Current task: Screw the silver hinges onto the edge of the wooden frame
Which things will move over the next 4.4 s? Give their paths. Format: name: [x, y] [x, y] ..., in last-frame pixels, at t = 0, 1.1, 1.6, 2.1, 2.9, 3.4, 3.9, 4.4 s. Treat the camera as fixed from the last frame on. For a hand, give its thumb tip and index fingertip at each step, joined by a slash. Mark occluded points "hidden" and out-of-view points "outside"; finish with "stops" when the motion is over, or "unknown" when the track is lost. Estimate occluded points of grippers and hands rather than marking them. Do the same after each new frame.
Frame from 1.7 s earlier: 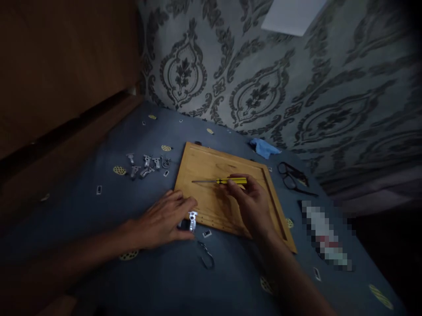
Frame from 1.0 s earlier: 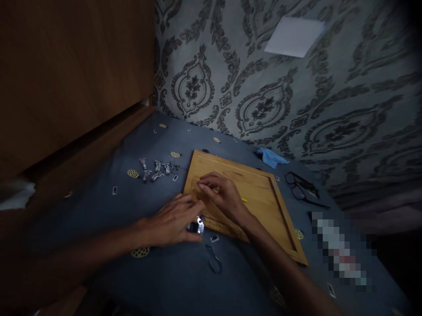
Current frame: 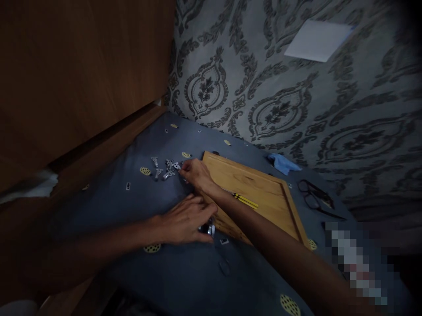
silver hook-shaped hinge: [179, 169] [240, 232] [238, 230] [235, 238] [214, 232] [181, 202] stops
silver hook-shaped hinge: [223, 263] [223, 263] [223, 263] [223, 263] [225, 263] [226, 263] [237, 262] [250, 261]
left hand: [212, 245]/[212, 220] [212, 239]/[213, 222] [220, 247]/[214, 223] [230, 253]/[215, 250] [220, 230]/[219, 222] [188, 203]/[185, 198] unknown
right hand: [176, 169]/[179, 165] [237, 244]/[240, 252] [237, 241]/[237, 248] [232, 250]/[235, 255] [220, 258]/[220, 256] [227, 263]/[224, 264] unknown

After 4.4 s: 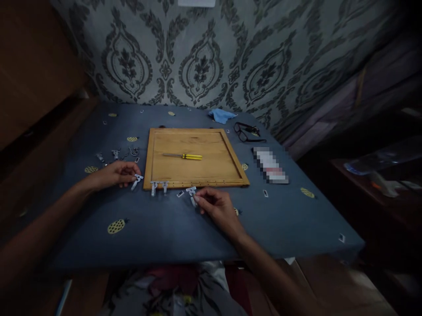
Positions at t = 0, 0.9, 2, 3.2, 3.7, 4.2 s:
silver hook-shaped hinge: [136, 182] [140, 191] [142, 160] stops
silver hook-shaped hinge: [193, 196] hidden [181, 188] [175, 184] stops
left hand: [141, 182]/[139, 178] [136, 190]/[136, 187] [169, 191]/[171, 177] [176, 197]/[177, 178] stops
right hand: [192, 196]/[195, 201] [146, 162]/[142, 162] [177, 193]/[180, 202] [170, 190]/[177, 200] [181, 189]/[178, 192] [184, 196]/[175, 188]

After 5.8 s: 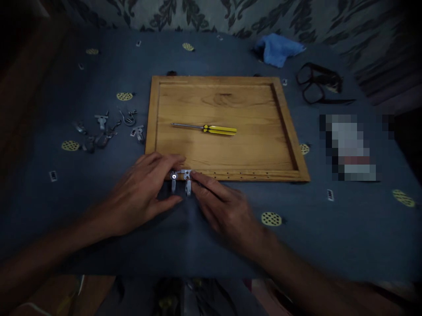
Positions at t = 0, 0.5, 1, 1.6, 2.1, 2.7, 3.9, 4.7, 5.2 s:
left hand: [179, 194]/[186, 164] [188, 194]/[190, 165] [186, 192]/[189, 166] [188, 194]/[188, 171] [189, 198]/[187, 173] [191, 200]/[182, 178] [189, 201]/[185, 174] [189, 201]/[184, 175] [186, 194]/[184, 172]
right hand: [199, 195]/[186, 184] [199, 195]/[186, 184] [199, 195]/[186, 184] [204, 192]/[189, 178] [207, 174]/[197, 168] [125, 129]/[126, 117] [134, 123]/[136, 112] [124, 118]/[126, 108] [167, 127]/[177, 127]

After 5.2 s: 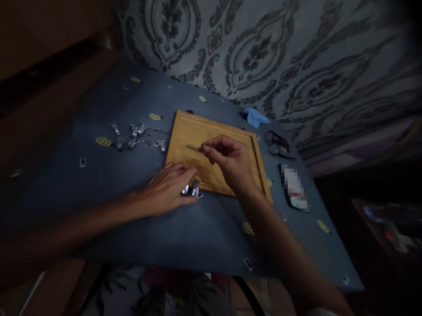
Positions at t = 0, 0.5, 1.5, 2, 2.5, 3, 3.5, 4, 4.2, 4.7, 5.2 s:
small screw: [201, 147] [209, 179] [197, 179] stops
right hand: [199, 146]/[201, 147] [209, 179]/[207, 179] [199, 182]/[194, 180] [199, 182]/[194, 183] [200, 185]/[194, 179] [202, 186]/[196, 181] [200, 186]/[195, 185] [199, 183]/[198, 188] [200, 182]/[200, 187] [199, 182]/[199, 185] [198, 183]/[195, 180]

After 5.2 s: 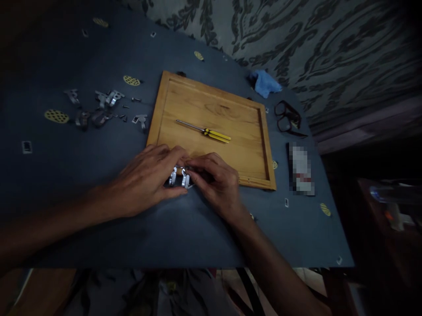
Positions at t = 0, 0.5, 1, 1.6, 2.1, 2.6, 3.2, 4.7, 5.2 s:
yellow and black screwdriver: [205, 132] [205, 132] [205, 132] [205, 132] [205, 132] [205, 132] [207, 130] [247, 156] [241, 157]
small screw: [185, 168] [185, 167] [184, 167] [185, 169] [185, 169] [185, 168] [189, 168] [194, 166] [193, 166]
right hand: [186, 170]/[183, 166] [186, 169]/[185, 170] [185, 168]/[185, 171] [186, 169]/[184, 171] [186, 169]/[185, 171] [187, 169]/[186, 171] [217, 147]/[217, 136] [253, 150]/[245, 152] [245, 151]/[239, 152]

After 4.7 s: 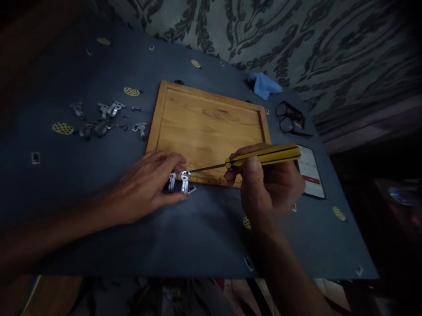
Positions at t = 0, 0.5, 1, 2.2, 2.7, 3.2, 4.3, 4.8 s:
yellow and black screwdriver: [241, 162] [235, 162] [225, 164] [204, 150] [227, 153] [222, 153] [205, 150] [230, 150]
small screw: [189, 172] [188, 173] [186, 174] [181, 176] [185, 180] [185, 177] [182, 179] [183, 181]
right hand: [246, 155]/[239, 157] [238, 156]/[234, 157] [217, 161]/[219, 161] [190, 153]/[194, 145] [222, 139]/[229, 146] [211, 144]/[221, 149] [191, 150]/[195, 143] [225, 130]/[237, 145]

